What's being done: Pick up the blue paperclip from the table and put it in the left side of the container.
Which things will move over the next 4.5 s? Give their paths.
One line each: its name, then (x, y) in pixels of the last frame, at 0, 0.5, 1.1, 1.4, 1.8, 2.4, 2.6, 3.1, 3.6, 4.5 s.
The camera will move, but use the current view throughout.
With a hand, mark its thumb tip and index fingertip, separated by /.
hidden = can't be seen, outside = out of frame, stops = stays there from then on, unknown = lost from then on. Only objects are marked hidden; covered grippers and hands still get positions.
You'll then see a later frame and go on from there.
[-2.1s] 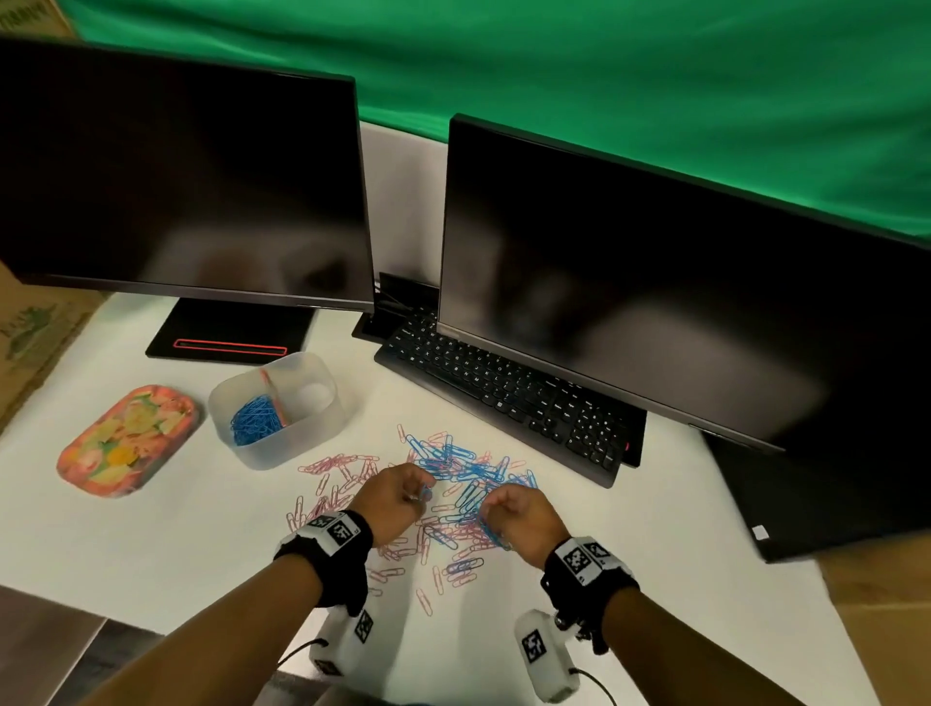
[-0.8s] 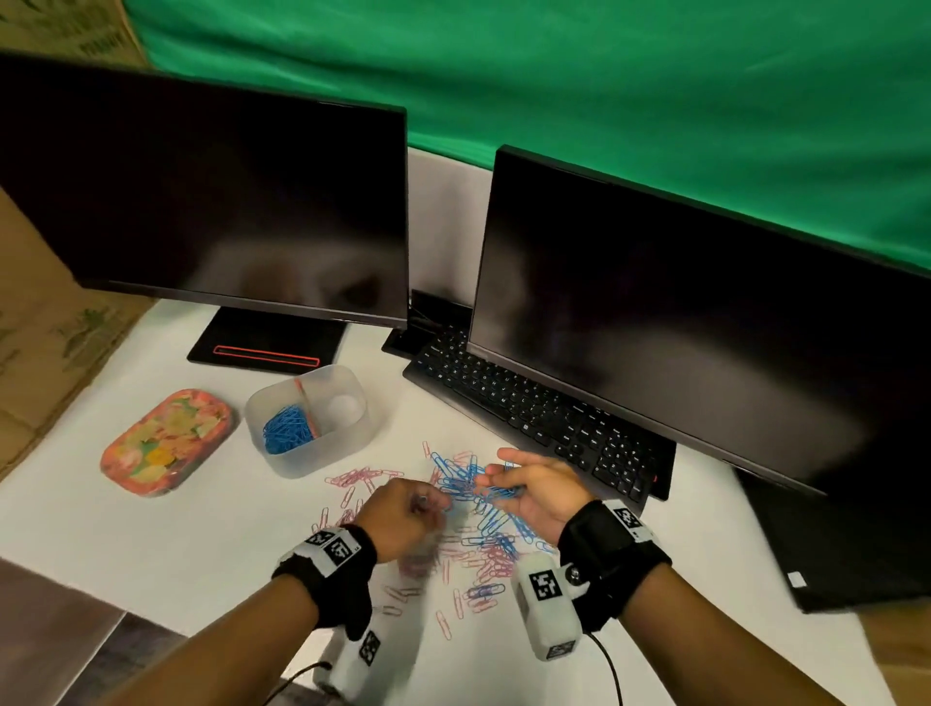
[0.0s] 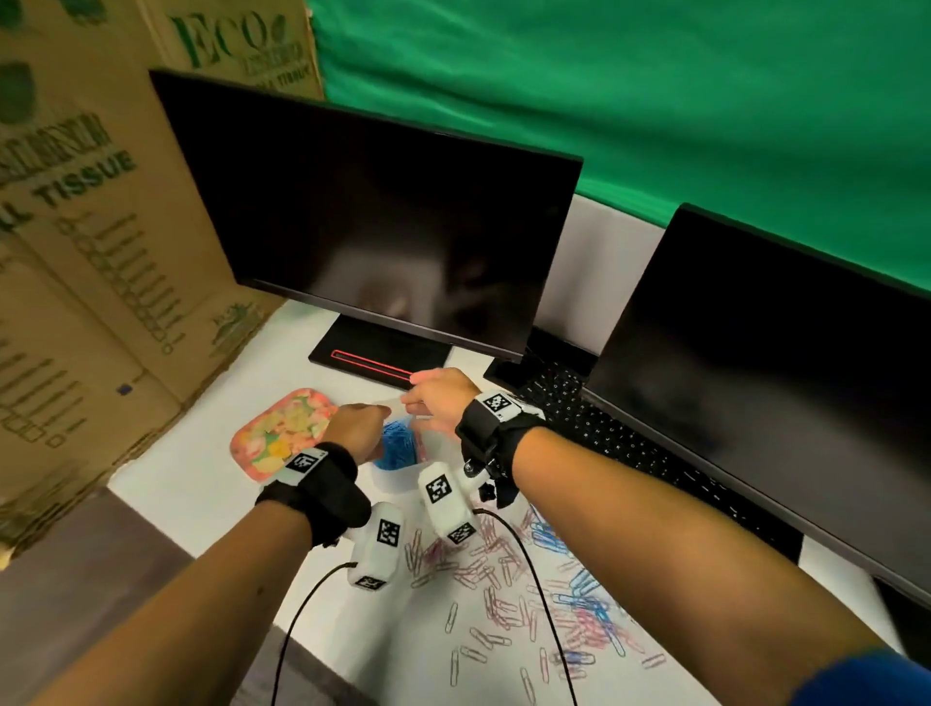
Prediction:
bunch of blue paperclips: hidden hidden hidden hidden hidden hidden (629, 588) (571, 555) (564, 564) (488, 534)
left hand: (386, 413)/(392, 421) (522, 508)/(535, 513) (575, 646)/(565, 642) (560, 615)/(568, 613) (546, 594)/(572, 565) (640, 580)/(642, 589) (632, 574)/(632, 586) (573, 532)/(581, 549) (574, 570)/(580, 575) (502, 525)/(518, 519)
right hand: (406, 399)/(406, 387) (614, 538)/(603, 545) (622, 621)/(612, 627) (643, 629)/(635, 634) (649, 624)/(649, 630) (647, 618)/(639, 605) (654, 625)/(642, 603) (660, 644)/(646, 644) (627, 628)/(608, 600) (560, 540)/(557, 528)

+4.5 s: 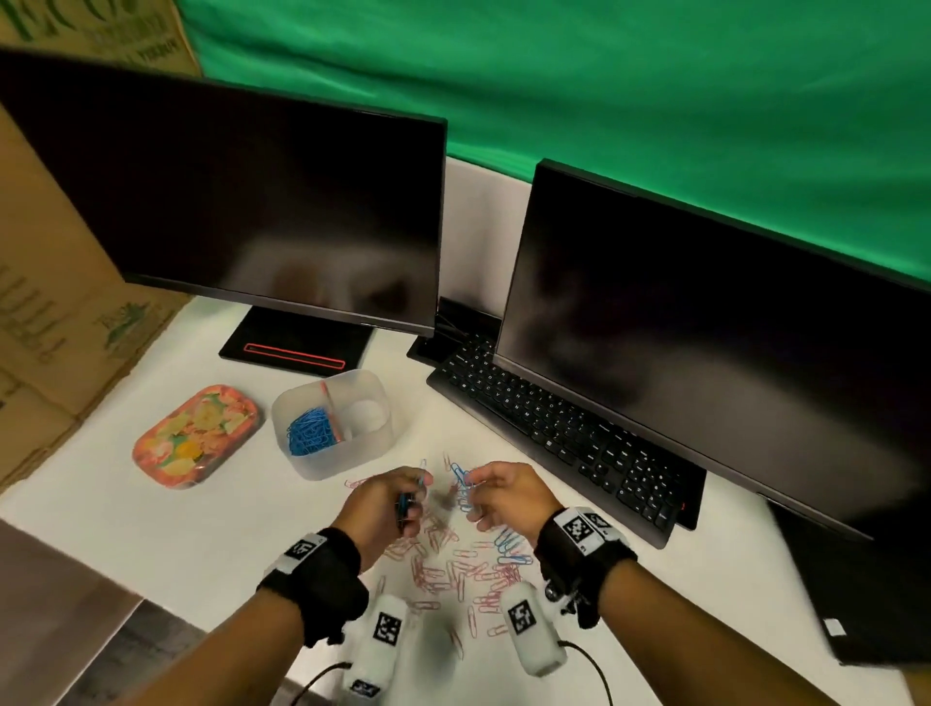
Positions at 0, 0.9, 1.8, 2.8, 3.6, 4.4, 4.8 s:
left hand: (419, 494)/(434, 487) (358, 405)/(363, 399) (449, 512)/(451, 517) (465, 527)/(465, 531) (451, 485)/(455, 488) (460, 514)/(457, 503) (458, 518)/(455, 517)
right hand: (477, 502)/(471, 490) (499, 455)/(478, 452) (523, 531)/(515, 529) (523, 539)/(519, 533) (548, 529)/(543, 520) (547, 542)/(529, 546) (518, 557)/(514, 552)

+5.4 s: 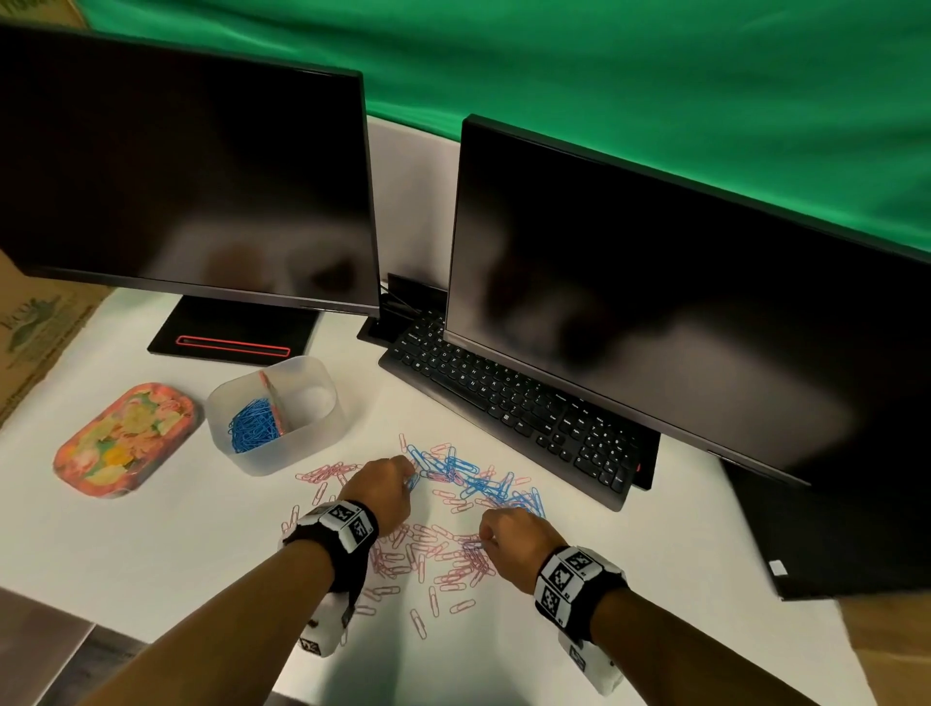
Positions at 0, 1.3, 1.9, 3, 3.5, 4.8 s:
bunch of blue paperclips: (412, 482) (414, 502) (396, 497) hidden hidden hidden
left hand: (399, 481)/(413, 467) (430, 473)/(440, 490) (410, 465)/(420, 483) (208, 381)/(223, 392) (427, 469)/(438, 449) (399, 490)/(400, 482)
right hand: (490, 532)/(485, 530) (493, 493)/(485, 497) (490, 536)/(496, 541) (276, 388)/(278, 383) (520, 481)/(510, 473) (469, 510)/(461, 499)

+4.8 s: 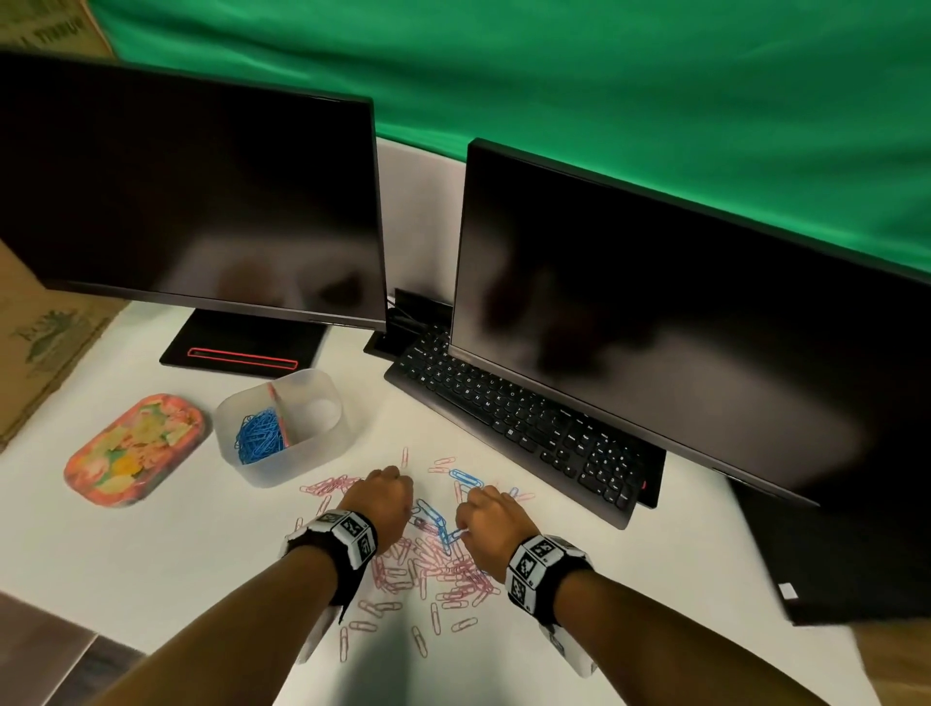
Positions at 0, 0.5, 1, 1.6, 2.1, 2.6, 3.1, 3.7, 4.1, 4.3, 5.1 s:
bunch of blue paperclips: hidden hidden hidden hidden (462, 483) (493, 463) (456, 435) (267, 391) hidden hidden hidden
left hand: (402, 504)/(403, 496) (397, 482)/(406, 477) (417, 498)/(430, 490) (406, 488)/(425, 470) (423, 487)/(429, 488) (432, 511)/(427, 511) (411, 456)/(421, 447) (229, 387)/(243, 395) (220, 403)/(235, 391) (268, 412)/(281, 403) (394, 503)/(394, 498)
right hand: (472, 525)/(464, 514) (476, 524)/(453, 511) (491, 501)/(479, 499) (480, 476)/(474, 466) (479, 487)/(470, 480) (484, 464)/(484, 464) (455, 427)/(455, 424) (271, 383)/(266, 380) (252, 401)/(253, 394) (309, 399)/(292, 395) (514, 507)/(501, 513)

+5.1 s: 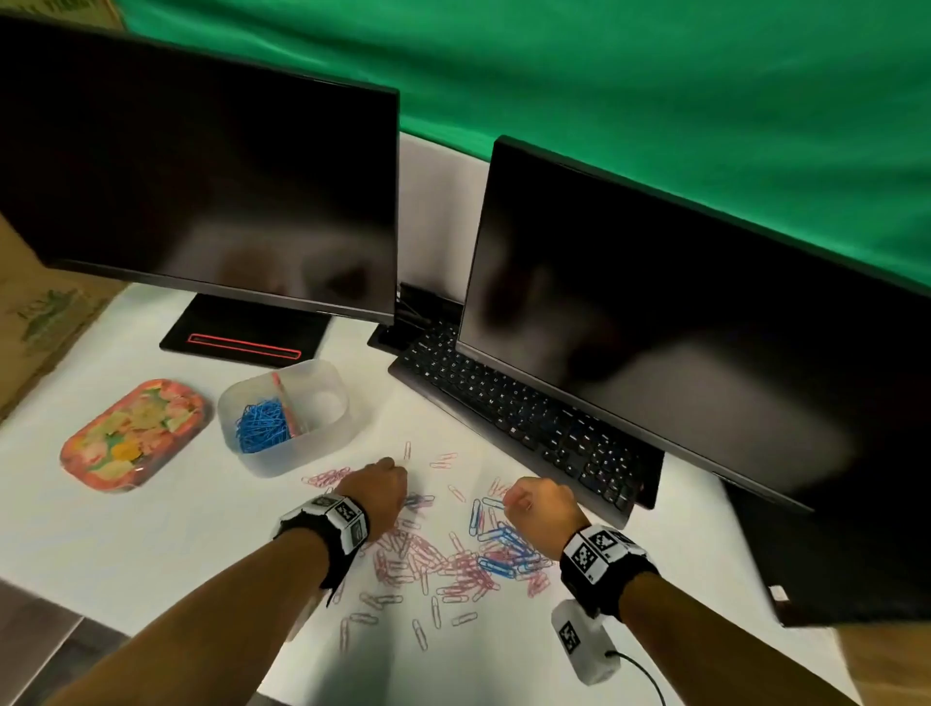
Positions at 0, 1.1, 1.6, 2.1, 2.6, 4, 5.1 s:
bunch of blue paperclips: hidden hidden hidden (441, 491) (444, 508) (483, 497) hidden
left hand: (397, 497)/(396, 492) (445, 493)/(440, 497) (462, 513)/(458, 510) (442, 502)/(455, 492) (455, 486)/(454, 495) (469, 507)/(489, 506) (488, 524)/(494, 524)
right hand: (517, 504)/(504, 509) (524, 478)/(505, 480) (506, 502)/(493, 492) (506, 502)/(488, 495) (537, 494)/(539, 496) (545, 530)/(543, 530) (531, 531)/(533, 535)

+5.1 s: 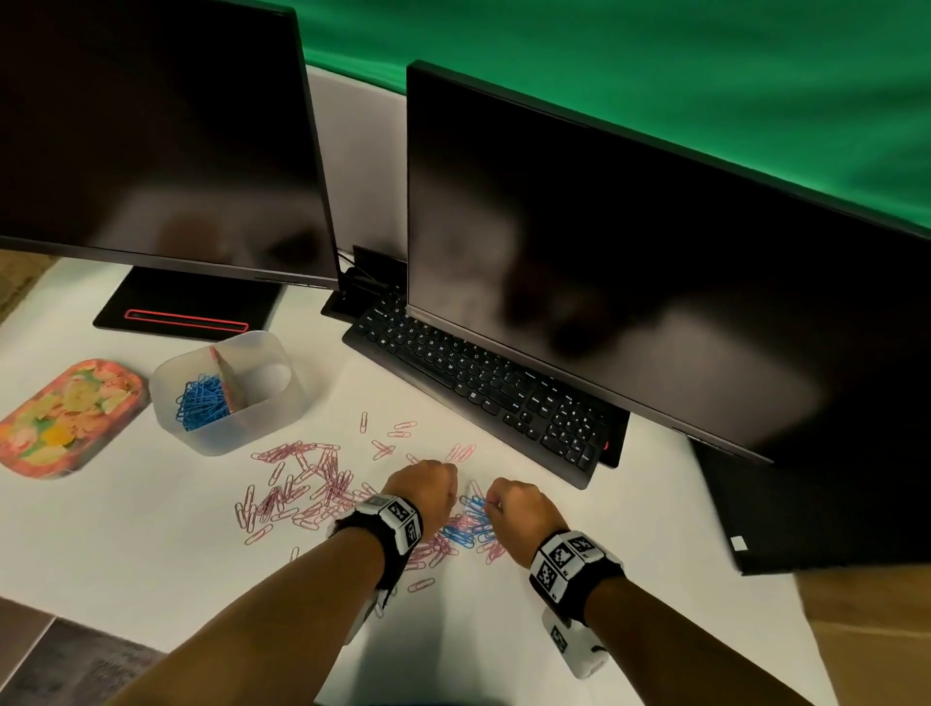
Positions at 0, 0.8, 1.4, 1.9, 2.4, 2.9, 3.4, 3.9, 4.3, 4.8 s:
bunch of blue paperclips: hidden (437, 479) (364, 464) (146, 393) hidden hidden hidden hidden hidden hidden
bunch of blue paperclips: hidden (514, 476) (410, 427) (230, 400) hidden hidden hidden hidden hidden hidden
bunch of blue paperclips: hidden hidden hidden hidden hidden hidden (457, 532) (449, 521) (438, 497) hidden
bunch of blue paperclips: hidden hidden hidden hidden hidden hidden (481, 518) (495, 502) (523, 499) hidden
left hand: (446, 491)/(453, 490) (445, 493)/(451, 496) (357, 466)/(372, 476) (167, 410)/(179, 406) (186, 380)/(189, 370) (379, 452)/(393, 447) (437, 521)/(446, 512) (427, 507)/(441, 507) (421, 487)/(442, 490) (429, 468)/(424, 489)
right hand: (490, 495)/(493, 499) (504, 481)/(500, 484) (413, 428)/(408, 432) (220, 389)/(209, 383) (301, 376)/(285, 370) (495, 508)/(483, 503) (489, 522)/(486, 520) (510, 512)/(495, 497) (524, 507)/(516, 492) (491, 528)/(489, 524)

